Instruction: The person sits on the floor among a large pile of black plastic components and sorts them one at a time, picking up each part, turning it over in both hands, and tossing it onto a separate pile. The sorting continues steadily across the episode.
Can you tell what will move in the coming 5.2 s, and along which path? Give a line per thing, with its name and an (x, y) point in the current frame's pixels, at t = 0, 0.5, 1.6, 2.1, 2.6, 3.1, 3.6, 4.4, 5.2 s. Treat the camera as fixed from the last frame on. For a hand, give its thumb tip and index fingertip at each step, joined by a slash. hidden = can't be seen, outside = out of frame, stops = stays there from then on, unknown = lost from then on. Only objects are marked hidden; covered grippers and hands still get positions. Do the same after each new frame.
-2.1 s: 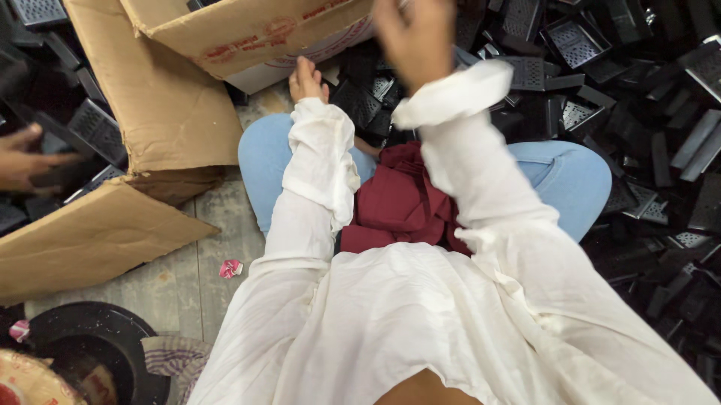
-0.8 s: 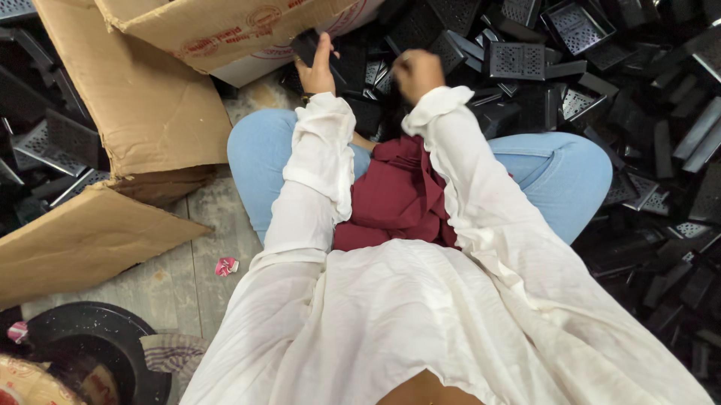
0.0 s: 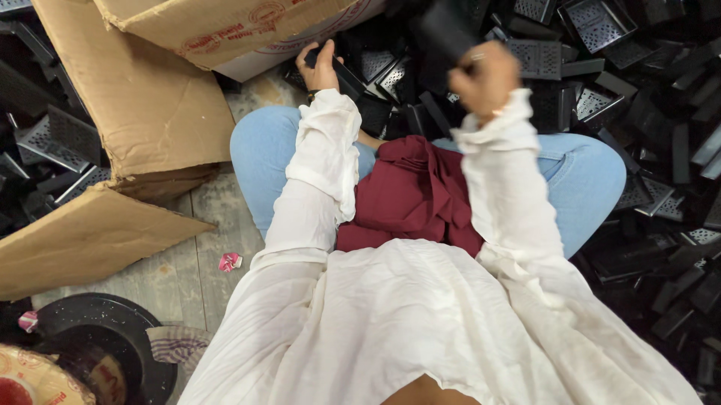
black plastic case half: (336, 72) (337, 78) (345, 84) (345, 87) (344, 80) (371, 71) (385, 75) (389, 79) (379, 72)
black plastic case half: hidden hidden (359, 47) (352, 55) (352, 42) (401, 65) (398, 68) (402, 74) hidden
left hand: (328, 32)/(309, 32) (322, 29)/(311, 31) (327, 41)/(318, 42) (330, 41)/(321, 44) (298, 34)/(321, 36) (338, 35)/(369, 26) (354, 43)/(390, 31) (357, 47)/(391, 37) (352, 40)/(371, 27)
right hand: (456, 69)/(465, 60) (384, 68)/(375, 59) (363, 89)/(350, 55) (344, 76)/(342, 66) (360, 83)/(346, 57) (400, 75)/(417, 40) (381, 72)/(397, 54) (385, 76)/(401, 56) (393, 67)/(396, 58)

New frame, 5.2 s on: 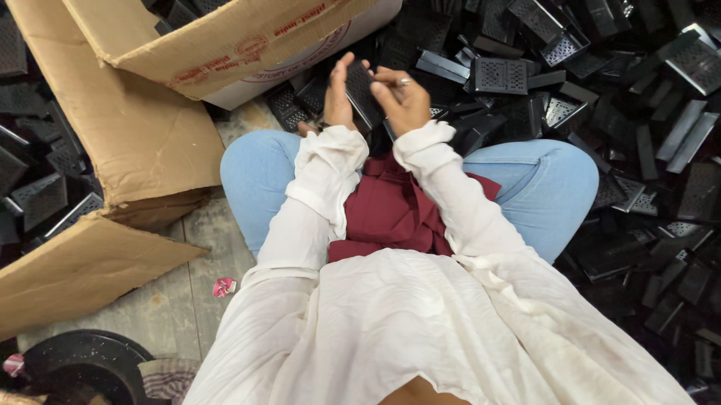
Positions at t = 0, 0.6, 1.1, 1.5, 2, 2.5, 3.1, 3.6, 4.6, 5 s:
black plastic case half: (362, 94) (380, 72) hidden hidden hidden hidden hidden hidden hidden hidden
black plastic case half: hidden hidden hidden (371, 76) (357, 96) (327, 94) (332, 100) (370, 107) (350, 100) (357, 92)
black plastic case half: hidden hidden hidden hidden hidden hidden (374, 128) (380, 95) (363, 114) hidden
left hand: (334, 67)/(351, 54) (381, 109)/(378, 89) (289, 56)/(296, 59) (313, 59)/(321, 65) (341, 76)/(345, 69) (321, 65)/(299, 51) (313, 55)/(312, 54) (369, 86)/(373, 81) (348, 75)/(349, 58) (355, 75)/(358, 69)
right hand: (374, 90)/(377, 81) (403, 90)/(409, 75) (365, 48)/(367, 35) (370, 123)/(355, 83) (382, 72)/(374, 61) (378, 139)/(367, 119) (390, 138)/(390, 122) (389, 96)/(397, 73) (356, 119)/(363, 88) (379, 107)/(381, 98)

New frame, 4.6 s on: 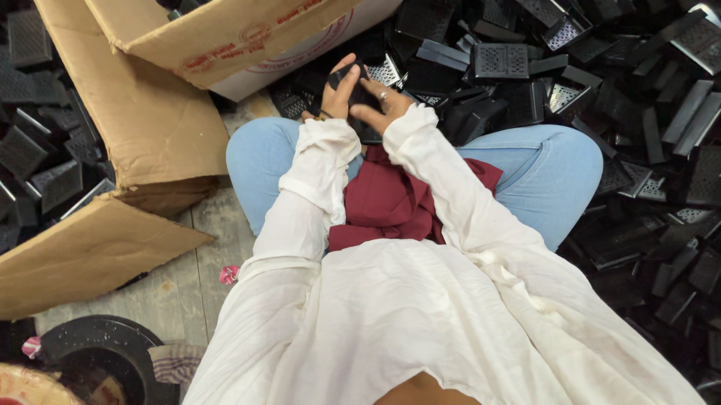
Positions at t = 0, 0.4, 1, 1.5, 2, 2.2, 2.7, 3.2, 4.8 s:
black plastic case half: hidden hidden (382, 125) (374, 127) (351, 89) (330, 84) (350, 100) (344, 90) hidden
black plastic case half: hidden hidden hidden hidden (375, 131) (370, 129) (379, 83) (365, 97) hidden
left hand: (352, 67)/(354, 52) (359, 68)/(362, 62) (280, 50)/(311, 51) (316, 46)/(336, 57) (334, 54)/(337, 35) (300, 46)/(303, 33) (357, 63)/(348, 62) (309, 59)/(347, 51) (293, 53)/(319, 57)
right hand: (360, 110)/(367, 80) (383, 98)/(385, 90) (381, 75)/(377, 61) (391, 123)/(394, 118) (365, 91)/(368, 88) (367, 123)/(373, 114) (377, 100)/(386, 85) (357, 103)/(366, 80) unknown

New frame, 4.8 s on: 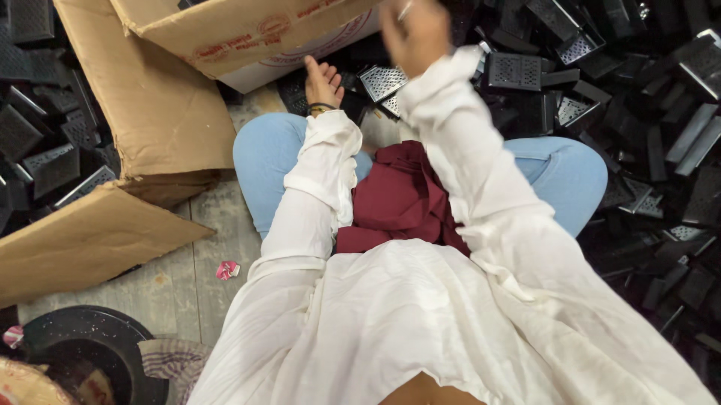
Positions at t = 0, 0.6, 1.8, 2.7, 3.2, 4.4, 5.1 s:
black plastic case half: hidden (375, 62) (395, 70) (404, 110) (396, 115) (430, 126) hidden
black plastic case half: hidden (345, 87) (382, 93) (379, 124) (376, 122) hidden hidden
left hand: (300, 47)/(326, 54) (349, 64)/(347, 65) (385, 72)/(385, 57) (363, 77)/(394, 78) (350, 91)/(367, 79) (418, 129)/(414, 108) (402, 184)/(411, 180)

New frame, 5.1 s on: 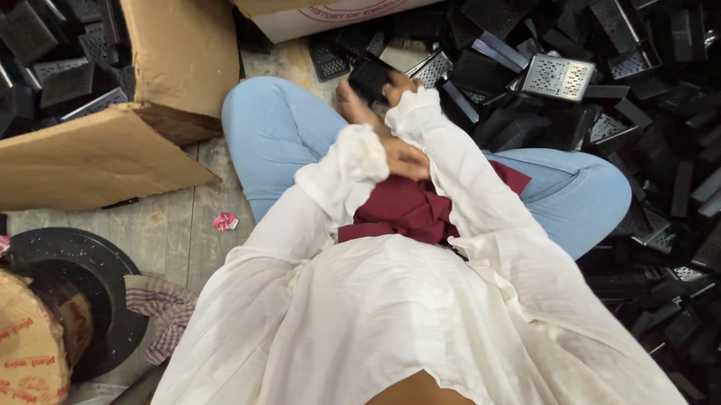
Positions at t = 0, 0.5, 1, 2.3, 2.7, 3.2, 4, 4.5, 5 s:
black plastic case half: (371, 78) (364, 81) (369, 85) (371, 78) (376, 72) (378, 75) (382, 78) (402, 53) hidden
black plastic case half: hidden hidden (415, 80) (409, 68) (391, 79) (392, 77) hidden hidden hidden
left hand: (415, 172)/(424, 169) (362, 36)/(350, 31) (361, 34)/(365, 37) (331, 30)/(371, 34) (342, 36)/(379, 39) (341, 36)/(382, 38) (375, 41)/(383, 31) (402, 67)/(404, 49) (355, 39)/(348, 34)
right hand: (390, 111)/(390, 91) (397, 103)/(402, 88) (420, 93)/(413, 46) (408, 87)/(425, 53) (380, 104)/(390, 75) (379, 101)/(391, 75) (374, 102)/(388, 77) (422, 75)/(425, 67) outside

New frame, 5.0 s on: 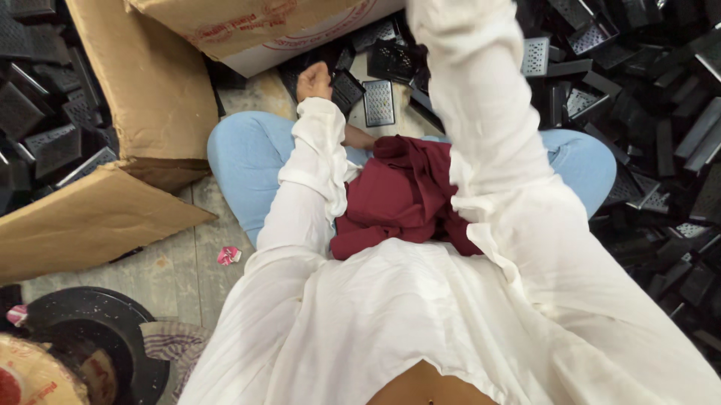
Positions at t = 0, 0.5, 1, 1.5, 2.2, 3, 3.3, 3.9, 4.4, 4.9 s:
black plastic case half: (379, 102) (368, 104) (354, 96) (362, 99) (364, 97) (363, 96) (363, 94) (366, 98) hidden hidden
black plastic case half: hidden hidden (408, 87) (372, 91) (377, 99) hidden hidden hidden hidden hidden
black plastic case half: hidden hidden hidden hidden hidden hidden hidden (389, 57) (389, 57) (363, 71)
left hand: (325, 57)/(318, 54) (363, 104)/(335, 66) (349, 83)/(335, 73) (350, 78)/(344, 65) (336, 55)/(361, 50) (321, 70)/(354, 62) (354, 74)/(358, 63) (361, 77)/(356, 62) (302, 43)/(309, 50) (353, 56)/(353, 58)
right hand: (405, 6)/outside (369, 110)/(374, 96) (403, 83)/(405, 83) (387, 98)/(385, 84) (366, 133)/(384, 93) (366, 127)/(374, 96) (366, 128)/(376, 99) (390, 110)/(389, 92) (395, 35)/(394, 19) (382, 68)/(382, 63)

